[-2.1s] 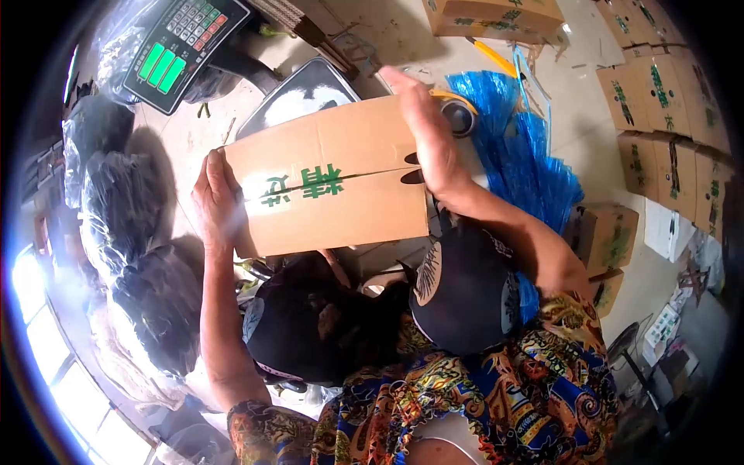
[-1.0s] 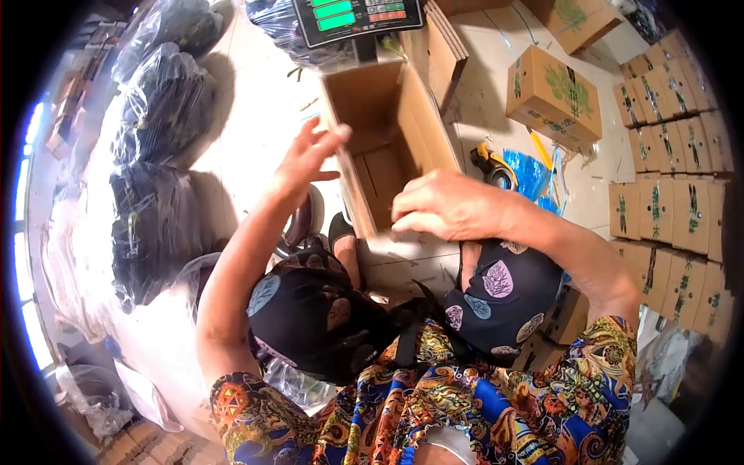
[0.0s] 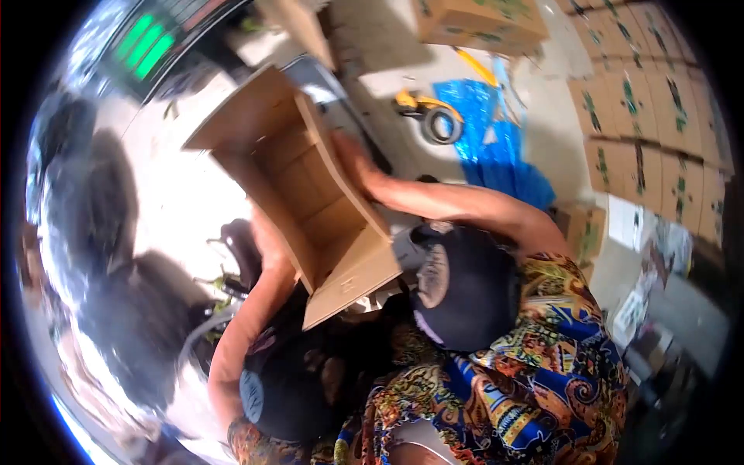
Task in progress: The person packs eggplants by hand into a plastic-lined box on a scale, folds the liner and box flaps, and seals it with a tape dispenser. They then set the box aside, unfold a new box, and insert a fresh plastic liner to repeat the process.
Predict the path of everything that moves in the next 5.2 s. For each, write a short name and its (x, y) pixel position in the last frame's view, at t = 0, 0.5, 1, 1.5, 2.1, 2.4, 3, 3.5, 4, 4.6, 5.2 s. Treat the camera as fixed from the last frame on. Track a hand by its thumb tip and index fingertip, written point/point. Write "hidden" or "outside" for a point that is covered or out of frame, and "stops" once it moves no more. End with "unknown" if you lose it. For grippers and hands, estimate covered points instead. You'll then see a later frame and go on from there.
open cardboard box: (305, 198) (312, 181) stops
blue plastic liner bag: hidden (502, 200) (509, 203) (583, 230) (468, 162) (334, 225) (370, 261) (416, 283) (348, 226) (306, 150) (265, 110)
left hand: (277, 205)/(262, 194) (213, 227)/(208, 215) (193, 219)/(194, 204) (499, 214)/(475, 153) (278, 222)/(285, 208) (274, 243)/(258, 169) (441, 332)/(486, 306) (434, 330)/(422, 285) (213, 172)/(223, 161) (148, 166)/(158, 163) (152, 137)/(163, 136)
right hand: (334, 134)/(320, 145) (512, 178)/(521, 173) (539, 200)/(537, 202) (612, 178)/(594, 149) (660, 147)/(640, 89) (464, 276)/(435, 262) (531, 251)/(470, 231) (461, 218)/(457, 190) (469, 127)/(439, 120) (468, 68)/(472, 62) (370, 1)/(364, 2)

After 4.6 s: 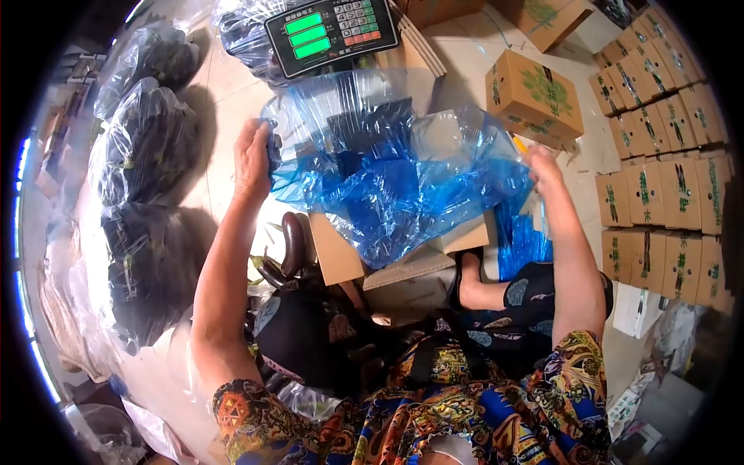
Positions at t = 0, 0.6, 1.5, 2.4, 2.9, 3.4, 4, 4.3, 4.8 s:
open cardboard box: (395, 203) (395, 203) (395, 203) (395, 203) (395, 203) (388, 230) (398, 227) (393, 223) (393, 218)
blue plastic liner bag: (395, 174) (366, 116) (346, 100) (360, 240) (376, 222) (356, 251) (377, 223) (363, 204) (373, 180)
left hand: (265, 124)/(273, 128) (270, 109)/(277, 115) (358, 195)/(362, 183) (327, 327)/(345, 306) (311, 245)/(311, 246) (329, 276)/(337, 268) (295, 225)/(299, 210) (335, 160)/(336, 156) (310, 101)/(314, 112)
right hand: (520, 150)/(522, 147) (465, 81)/(459, 81) (502, 124)/(494, 89) (490, 277)/(491, 274) (492, 200)/(492, 192) (452, 241)/(453, 215) (440, 154)/(439, 150) (455, 109)/(448, 106) (469, 98)/(467, 101)

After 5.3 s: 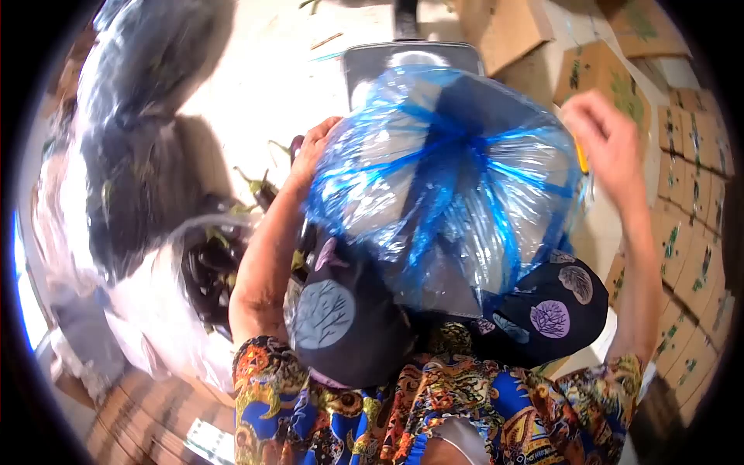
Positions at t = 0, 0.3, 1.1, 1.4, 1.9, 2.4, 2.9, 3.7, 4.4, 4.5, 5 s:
open cardboard box: (448, 192) (431, 173) (416, 198) (416, 198) (416, 198) (416, 198) (416, 198) (421, 203) (432, 169) (409, 182) (390, 166)
blue plastic liner bag: (448, 180) (370, 195) (391, 235) (391, 235) (391, 235) (391, 235) (391, 235) (388, 231) (366, 203) (346, 216) (274, 252)
dark eggplant with thick stem: hidden (268, 271) (282, 267) (218, 273) (254, 271) (377, 261) (390, 289) hidden hidden hidden hidden
left hand: (346, 132)/(354, 130) (287, 234)/(289, 227) (284, 248)/(263, 242) (207, 251)/(202, 242) (271, 201)/(247, 137) (408, 204)/(382, 169) (368, 247)/(391, 215) (338, 197)/(329, 158) (355, 146)/(356, 133) (312, 165)/(325, 148) (306, 330)/(310, 332)
right hand: (566, 122)/(564, 116) (431, 206)/(423, 183) (433, 222)/(430, 213) (429, 210)/(426, 201) (435, 200)/(440, 183) (377, 251)/(396, 183) (426, 279)/(370, 249) (390, 233)/(380, 196) (396, 205)/(390, 175) (378, 212)/(377, 181) (460, 168)/(459, 150)

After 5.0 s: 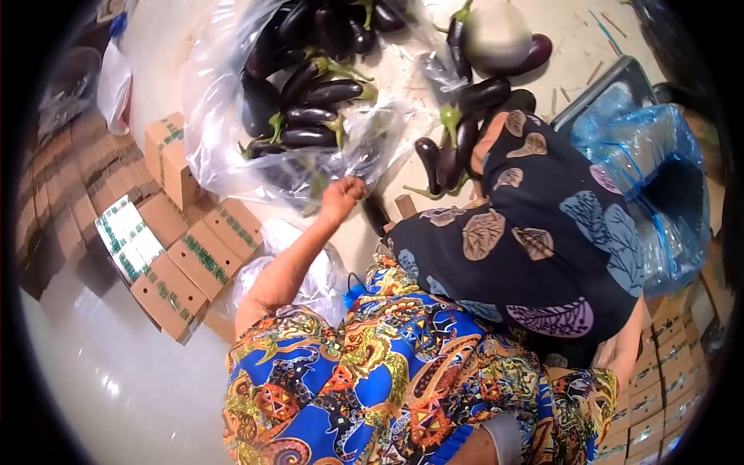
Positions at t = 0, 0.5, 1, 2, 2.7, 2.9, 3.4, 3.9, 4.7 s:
open cardboard box: (645, 198) (645, 198) (645, 198) (645, 198) (645, 198) (645, 198) (649, 224) (646, 232) (650, 220)
blue plastic liner bag: (645, 186) (645, 186) (645, 186) (645, 186) (645, 186) (645, 186) (671, 243) (663, 245) (661, 226)
glossy purple eggplant: (375, 215) (392, 204) (363, 205) (381, 144) (668, 279) (636, 262) (611, 219) (603, 214) hidden
left hand: (362, 186)/(363, 191) (404, 216)/(382, 209) (359, 215)/(365, 199) (378, 157)/(390, 141) (683, 228)/(688, 200) (633, 174)/(654, 142) (624, 189)/(656, 160) (623, 183)/(649, 151) (621, 173)/(632, 132)
right hand: (615, 206)/(622, 196) (617, 208)/(623, 197) (616, 204)/(622, 193) (615, 202)/(620, 188) (708, 255)/(701, 234) (670, 233)/(664, 222) (630, 190)/(636, 190) (628, 184)/(624, 182) (615, 183)/(617, 183)

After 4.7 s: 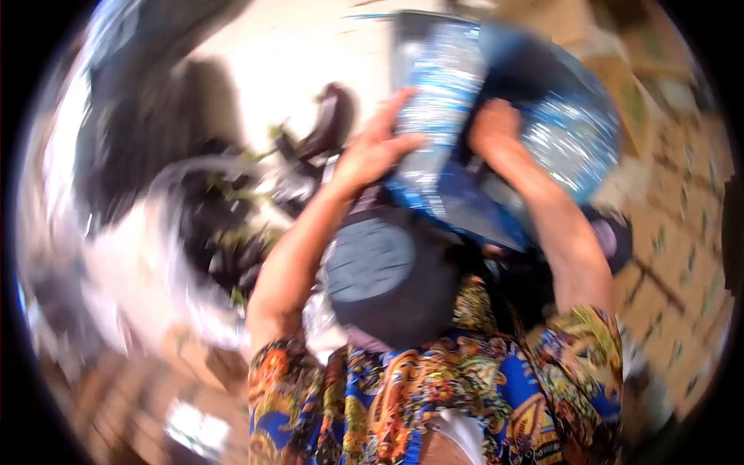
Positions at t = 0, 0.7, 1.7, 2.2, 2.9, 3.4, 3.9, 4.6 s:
open cardboard box: (500, 134) (455, 113) stops
blue plastic liner bag: (500, 134) (444, 113) stops
clear plastic bag of eggplants: (227, 238) (234, 245) (246, 240) stops
large dark eggplant: hidden hidden hidden hidden (200, 229) (214, 257) (509, 131) hidden
left hand: (426, 142)/(412, 93) (154, 231)/(140, 232) (227, 236)/(219, 225) (191, 254)/(190, 251) (210, 208)/(195, 224) (185, 297)/(204, 248) (281, 85)/(323, 70) (237, 239)/(234, 237)
right hand: (479, 123)/(485, 119) (493, 115)/(493, 101) unknown

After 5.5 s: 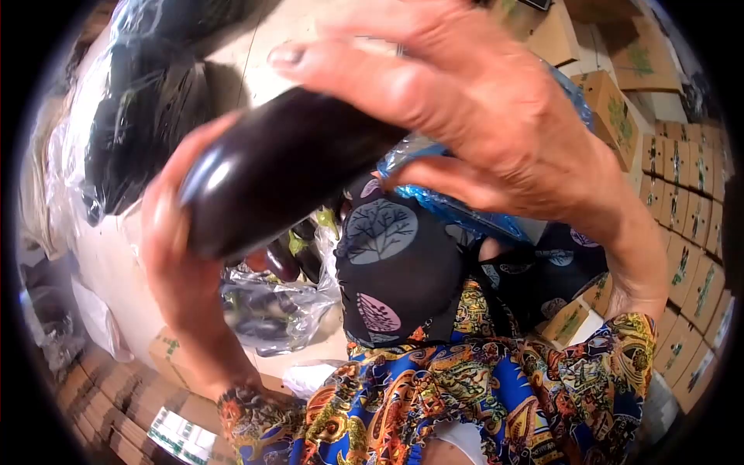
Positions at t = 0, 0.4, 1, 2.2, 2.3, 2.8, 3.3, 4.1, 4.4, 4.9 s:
dark eggplant with long stem: (291, 163) (517, 133) (493, 145) (497, 133) stops
reddish-purple eggplant: (214, 218) (214, 218) (214, 218) (541, 164) (550, 173) (462, 145) (473, 156) (474, 145) stops
small dark eggplant: hidden hidden hidden hidden hidden (234, 192) (262, 205) (279, 204) (262, 205) (247, 181)
left hand: (162, 175)/(230, 136) (341, 96)/(358, 93) (270, 243)/(273, 238) (414, 109)/(419, 107) (343, 137)/(352, 137) (234, 188)/(235, 196) (246, 216)/(256, 210) (278, 214)/(285, 201) (259, 211)/(270, 202) (243, 273)/(231, 274)
right hand: (400, 74)/outside (509, 116)/(515, 115) (492, 121)/(500, 92) (554, 166)/(526, 117) (549, 167)/(540, 128) (448, 140)/(470, 99) (463, 144)/(484, 106) (566, 156)/(570, 121) (552, 185)/(556, 138) (509, 233)/(496, 217)

